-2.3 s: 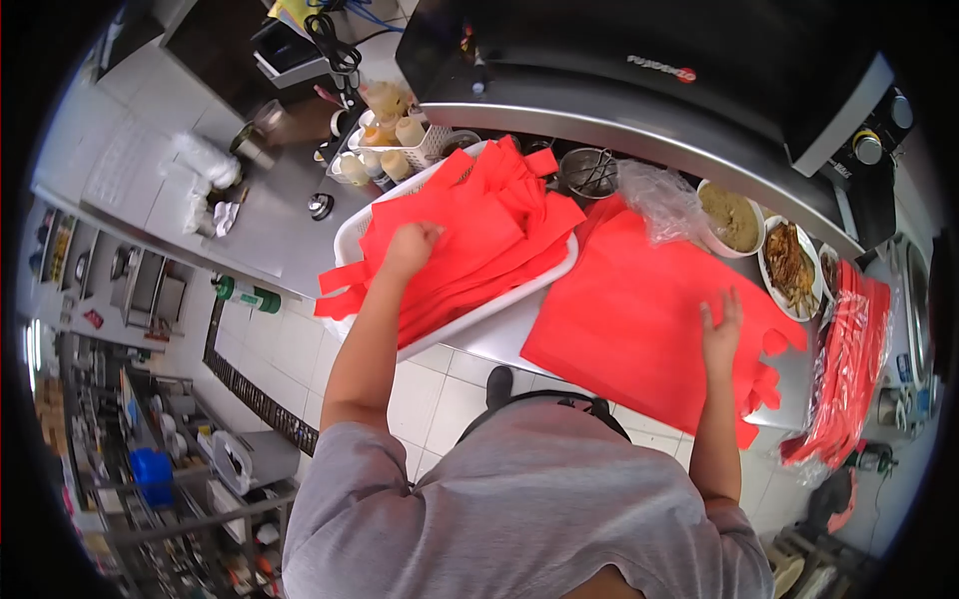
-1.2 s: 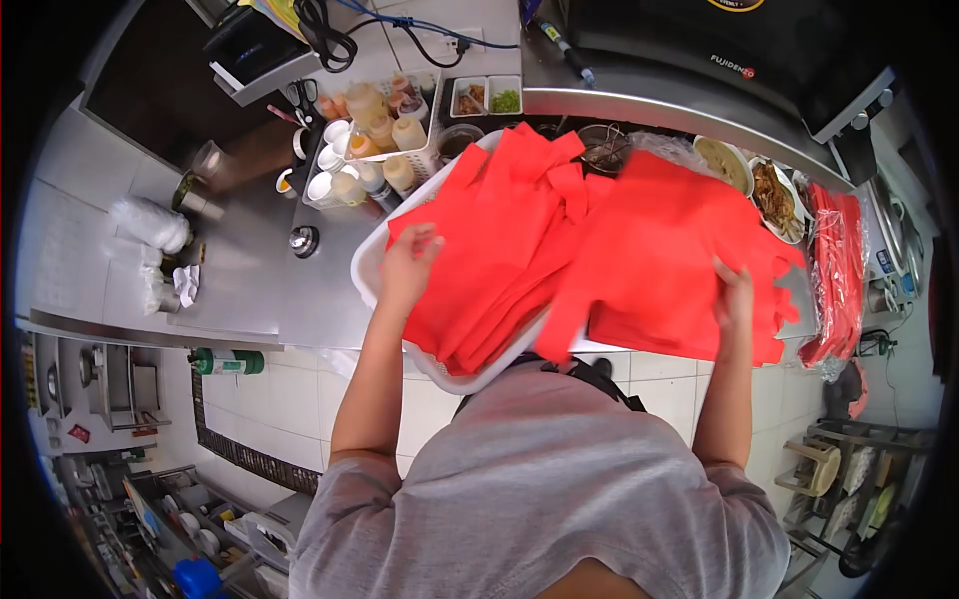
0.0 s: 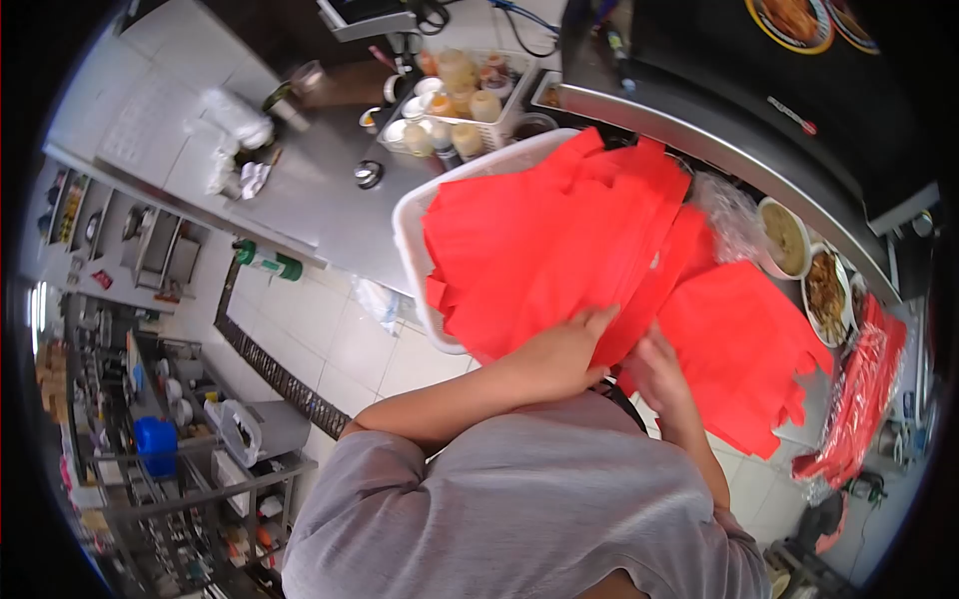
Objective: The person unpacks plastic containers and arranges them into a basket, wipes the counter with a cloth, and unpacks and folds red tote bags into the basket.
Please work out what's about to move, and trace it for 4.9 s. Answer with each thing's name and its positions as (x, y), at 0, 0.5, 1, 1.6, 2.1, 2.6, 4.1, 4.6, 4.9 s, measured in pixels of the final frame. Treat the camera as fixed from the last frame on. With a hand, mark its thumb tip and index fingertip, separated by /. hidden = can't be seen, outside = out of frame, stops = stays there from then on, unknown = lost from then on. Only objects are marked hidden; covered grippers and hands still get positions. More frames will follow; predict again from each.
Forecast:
bunch of red tote bags: (562, 262) (597, 278) (580, 294) (625, 293) (714, 358) (793, 394) (713, 364) (830, 408) (845, 432)
left hand: (605, 364)/(608, 309) (604, 323)/(580, 245) (536, 275)/(543, 237) (565, 256)/(567, 234) (696, 323)/(679, 320) (698, 419)/(725, 399) (701, 328)/(700, 274) (711, 329)/(711, 309) (543, 224)/(527, 195)
right hand: (645, 338)/(632, 302) (635, 306)/(624, 296) (632, 298)/(625, 289) (685, 327)/(692, 304) (749, 374)/(753, 366) (843, 407)/(845, 389) (752, 371)/(755, 357) (866, 425)/(870, 409) (863, 460)/(865, 450)

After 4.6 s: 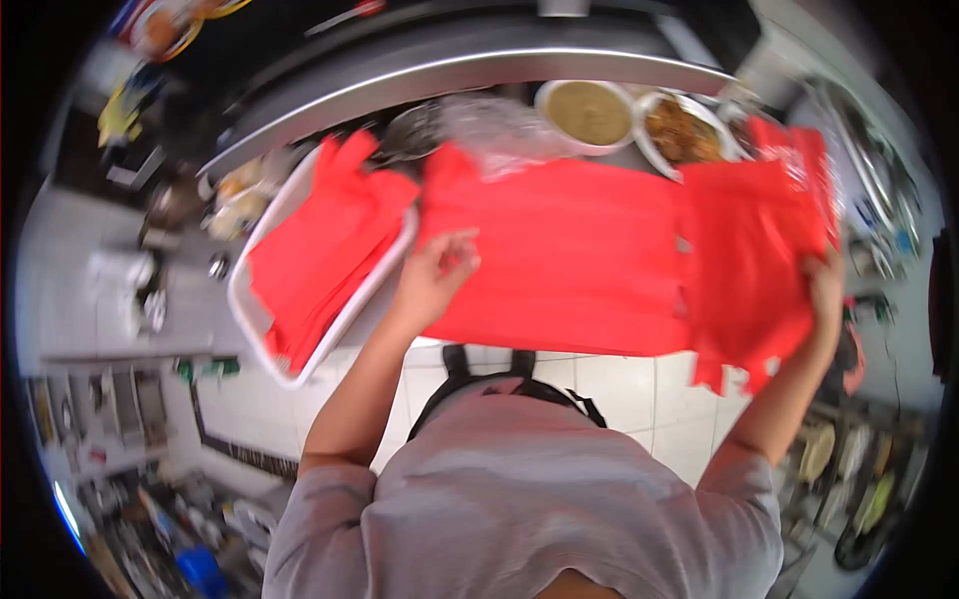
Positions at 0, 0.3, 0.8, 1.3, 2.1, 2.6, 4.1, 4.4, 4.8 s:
bunch of red tote bags: (749, 262) (755, 293) (560, 398) (262, 263) (280, 254) (204, 277) (165, 339) (195, 320) (175, 326)
red tote bag: hidden hidden hidden hidden hidden hidden (341, 92) (354, 182) (397, 216)
left hand: (473, 261)/(470, 239) (314, 247)/(295, 230) (263, 258)/(268, 256) (253, 289)/(271, 293) (267, 278)/(292, 275) (208, 277)/(239, 266) (215, 335)/(215, 321) (194, 334)/(204, 325) (226, 339)/(206, 316)
right hand: (810, 262)/(808, 240) (804, 322)/(801, 306) (575, 383)/(621, 360) (257, 253)/(246, 235) (287, 295)/(295, 259) (218, 325)/(214, 295) (147, 327)/(148, 320) (209, 327)/(194, 332) (256, 244)/(272, 228)

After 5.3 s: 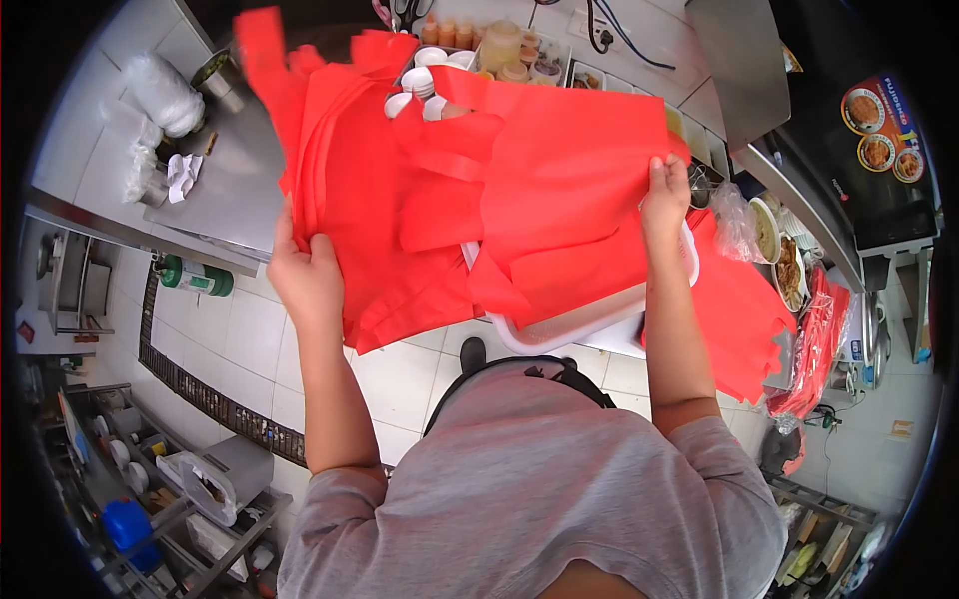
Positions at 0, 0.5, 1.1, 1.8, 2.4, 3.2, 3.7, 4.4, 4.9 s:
bunch of red tote bags: (360, 195) (388, 211) stops
red tote bag: (569, 180) (656, 121) (826, 330) (726, 317) stops
small bunch of red tote bags: hidden hidden (550, 183) (591, 226) (550, 276) (595, 269) (582, 290) (556, 279) (602, 175)
left hand: (315, 239)/(289, 194) (459, 231)/(448, 208) (471, 190)/(529, 131) (409, 214)/(407, 192) (455, 297)/(454, 275) (533, 281)/(516, 213) (551, 250)/(559, 199) (462, 333)/(503, 321) (532, 297)/(588, 267)
right hand: (655, 157)/(652, 154) (841, 109)/(843, 103) unknown

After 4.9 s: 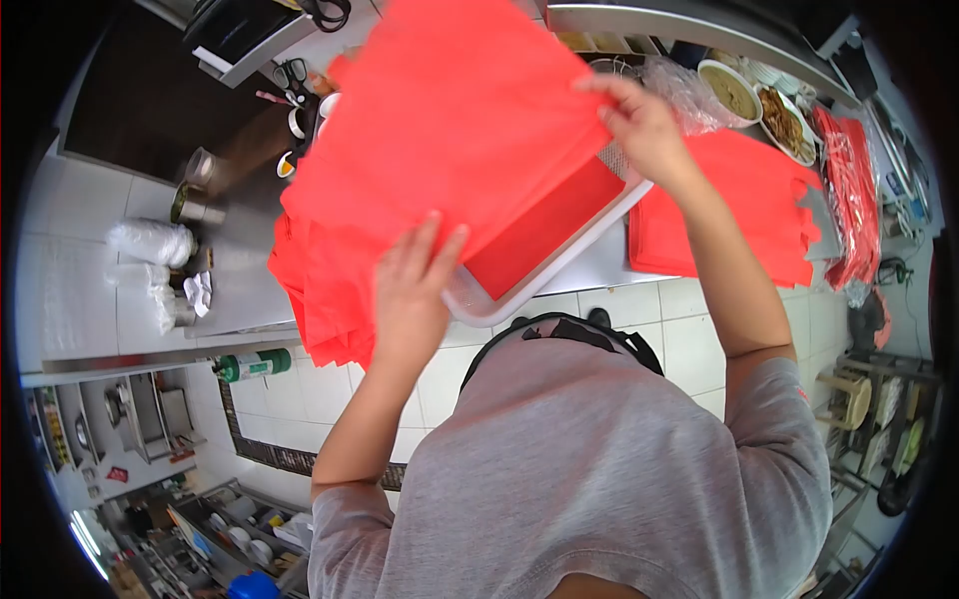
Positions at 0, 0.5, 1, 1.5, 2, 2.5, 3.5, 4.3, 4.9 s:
red tote bag: (742, 207) (742, 207) (742, 207) (742, 207) (742, 207) (742, 207) (762, 169) (856, 252) (685, 246)
small bunch of red tote bags: (450, 135) (510, 179) (512, 146) (344, 120) (345, 243) (357, 249) stops
left hand: (424, 279)/(457, 229) (524, 267)/(522, 224) (484, 192)/(477, 181) (206, 155)/(233, 90) (322, 348)/(326, 310) (555, 235)/(576, 205) (769, 191)/(757, 180) (892, 274)/(879, 259) (578, 158)/(570, 162)
right hand: (602, 114)/(576, 88) (604, 163)/(590, 148) (610, 139)/(601, 111) (530, 82)/(496, 56) (424, 264)/(400, 259) (676, 259)/(683, 223) (858, 212)/(839, 195) unknown

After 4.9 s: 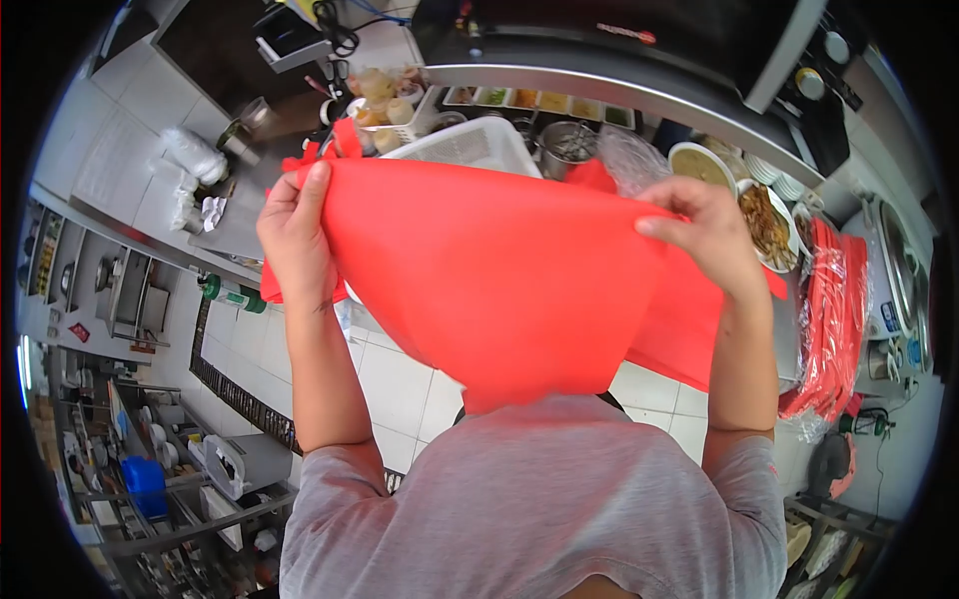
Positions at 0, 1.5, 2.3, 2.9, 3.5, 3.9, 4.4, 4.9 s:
red tote bag: (487, 270) (450, 213) (450, 213) (450, 213) (450, 213) (450, 213) (450, 213) hidden
red tote bag: (682, 322) (682, 322) (684, 274) (733, 316) (667, 287) (550, 199) (376, 142) (446, 222)
left hand: (314, 166)/(325, 169) (468, 234)/(478, 205) (621, 291)/(629, 276) (717, 302)/(719, 292) (648, 223)/(648, 201) (398, 147)/(379, 99) (268, 218)/(259, 209) (394, 279)/(407, 265)
right hand: (644, 226)/(638, 199) (567, 318)/(576, 293) (805, 273)/(796, 258) (827, 351)/(818, 330) (807, 316)/(796, 285) (703, 212)/(709, 166) (484, 133)/(470, 124) (516, 229)/(515, 229)

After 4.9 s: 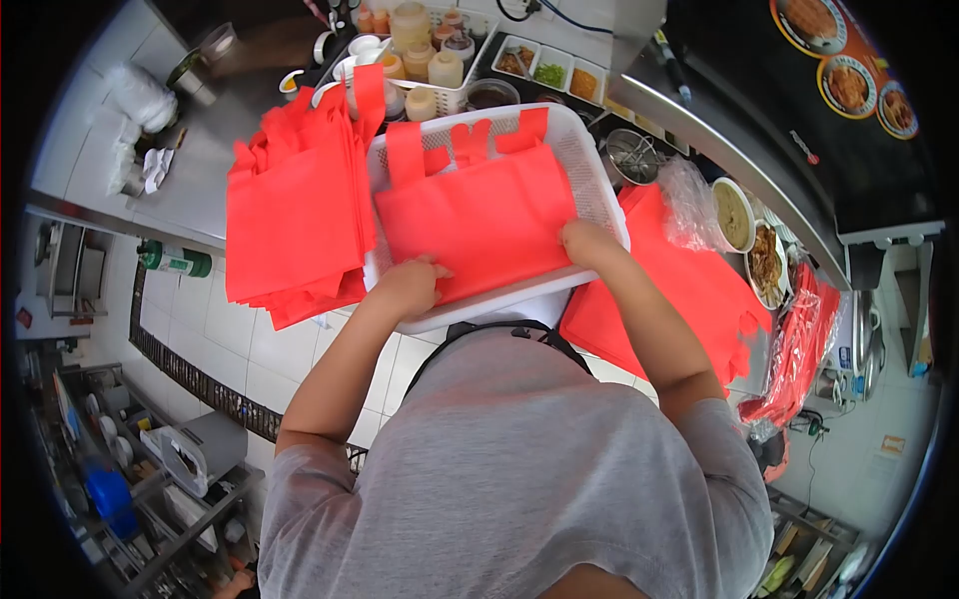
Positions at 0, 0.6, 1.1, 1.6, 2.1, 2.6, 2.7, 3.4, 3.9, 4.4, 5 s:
red tote bag: (479, 217) (514, 228) (514, 228) (514, 228) (514, 228) (514, 228) (514, 228) hidden hidden hidden hidden
red tote bag: (682, 299) (682, 299) (753, 355) (789, 391) (771, 434) (798, 417) (803, 405) (545, 193) (497, 201) (528, 215) (528, 215)
left hand: (431, 295)/(443, 276) (576, 306)/(582, 294) (636, 348)/(650, 320) (693, 312)/(711, 327) (733, 380)/(729, 365) (763, 350)/(786, 328) (766, 333)/(781, 308) (296, 113)/(296, 123) (407, 286)/(413, 277) (460, 282)/(467, 250) (610, 330)/(618, 308)
right hand: (569, 244)/(564, 241) (614, 348)/(622, 332) (640, 344)/(638, 338) (798, 395)/(798, 385) (766, 436)/(764, 421) (804, 440)/(818, 423) (811, 425)/(824, 409) (718, 199)/(731, 188) (591, 246)/(585, 243) (609, 341)/(619, 321) (620, 336)/(622, 328)

